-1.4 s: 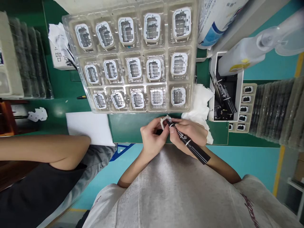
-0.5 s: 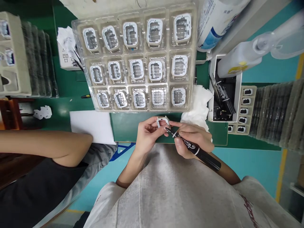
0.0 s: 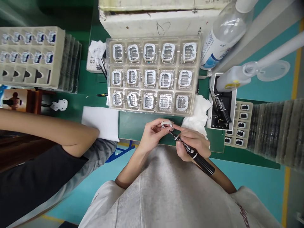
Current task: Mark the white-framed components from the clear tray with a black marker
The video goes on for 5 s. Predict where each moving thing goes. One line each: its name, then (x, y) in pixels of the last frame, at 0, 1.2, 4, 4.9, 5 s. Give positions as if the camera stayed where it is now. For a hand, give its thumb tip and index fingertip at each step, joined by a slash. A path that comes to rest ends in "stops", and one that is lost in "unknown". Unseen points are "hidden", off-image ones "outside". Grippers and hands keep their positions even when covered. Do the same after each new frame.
black marker: (194, 154) (188, 149) (203, 152) (194, 145) (194, 145)
white-framed component: (167, 125) (169, 124) (165, 102) stops
white-framed component: (182, 103) (182, 103) (169, 125) stops
right hand: (178, 140)/(178, 142) (173, 131)/(172, 133) (182, 136)/(185, 137) (178, 127)/(177, 130) (177, 128)/(177, 130)

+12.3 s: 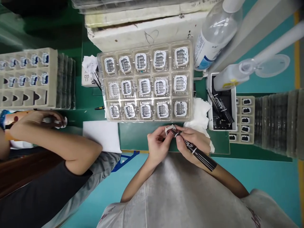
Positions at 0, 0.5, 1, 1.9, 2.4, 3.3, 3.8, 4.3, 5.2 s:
black marker: (195, 150) (195, 150) (192, 151) (194, 152) (193, 152) (198, 153) (205, 156) hidden hidden
white-framed component: (171, 130) (170, 129) (170, 130) (170, 130) (170, 130) (168, 130) (168, 132) (113, 101) (113, 89)
left hand: (174, 130)/(173, 130) (173, 130)/(173, 129) (172, 131)/(173, 129) (173, 131)/(173, 130) (174, 131)/(172, 129) (176, 132)/(172, 131) (176, 133)/(172, 133) (122, 97)/(106, 91) (114, 90)/(100, 82)
right hand: (177, 135)/(177, 137) (177, 134)/(177, 137) (176, 135)/(174, 138) (176, 135)/(174, 138) (176, 134)/(174, 138) (178, 138)/(178, 141) (183, 140)/(185, 143) unknown

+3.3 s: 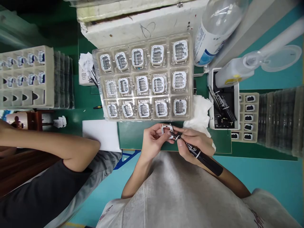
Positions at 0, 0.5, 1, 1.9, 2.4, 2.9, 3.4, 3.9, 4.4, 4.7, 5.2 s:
black marker: (199, 154) (205, 157) hidden hidden (208, 156) (209, 159) (200, 154) (197, 150) (196, 150) (194, 152) (193, 152)
white-framed component: (167, 130) (168, 131) (110, 100) (110, 88) stops
white-framed component: (123, 86) (123, 86) (123, 86) (123, 86) (123, 86) (124, 102) (171, 129) stops
left hand: (176, 131)/(172, 130) (175, 132)/(171, 132) (117, 96)/(100, 90) (111, 88)/(97, 81) (126, 85)/(120, 90) (137, 101)/(126, 100) (178, 129)/(175, 127) (175, 129)/(175, 127) (175, 129)/(175, 128) (174, 129)/(175, 128) (175, 130)/(175, 132)
right hand: (177, 138)/(177, 140) (183, 140)/(185, 143) unknown

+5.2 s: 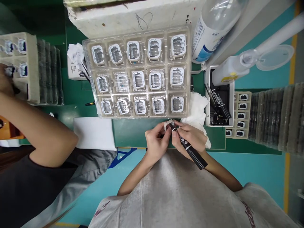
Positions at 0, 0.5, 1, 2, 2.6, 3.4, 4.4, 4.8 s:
black marker: (190, 148) (191, 148) (191, 149) (192, 147) (196, 147) (206, 159) (203, 160) (203, 158)
white-framed component: (169, 125) (169, 125) (169, 125) (169, 125) (168, 125) (165, 127) (119, 83) (119, 83)
left hand: (172, 127)/(171, 129) (174, 127)/(171, 128) (173, 127)/(172, 125) (173, 127)/(171, 125) (175, 126)/(172, 123) (172, 130)/(169, 128) (121, 79)/(123, 87) (142, 81)/(135, 84)
right hand: (174, 130)/(172, 134) (174, 129)/(173, 133) (173, 130)/(173, 134) (174, 129)/(172, 132) (176, 129)/(176, 132) (184, 141)/(185, 143) (182, 138)/(184, 145) (182, 138)/(185, 143)

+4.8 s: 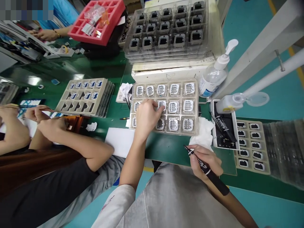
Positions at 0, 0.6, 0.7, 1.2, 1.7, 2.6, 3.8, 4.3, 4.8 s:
black marker: (208, 172) (208, 171) (208, 169) (200, 164) (198, 162) (194, 165) (196, 164) (198, 163) (199, 163)
white-framed component: (162, 106) (163, 145) (166, 146) (175, 142) stops
left hand: (162, 107)/(158, 109) (168, 142)/(169, 136) (170, 148)/(173, 141) (183, 143)/(181, 144) (180, 144)/(180, 147) (181, 146)/(176, 152) (182, 146)/(177, 152) (185, 146)/(180, 146) (185, 146)/(179, 147)
right hand: (190, 153)/(192, 155) (190, 152)/(193, 154) (190, 153)/(193, 154) (184, 149)/(184, 150) (182, 147)/(182, 149) (180, 148)/(179, 151) (180, 147)/(179, 148) (182, 149)/(182, 152) (182, 148)/(182, 149)

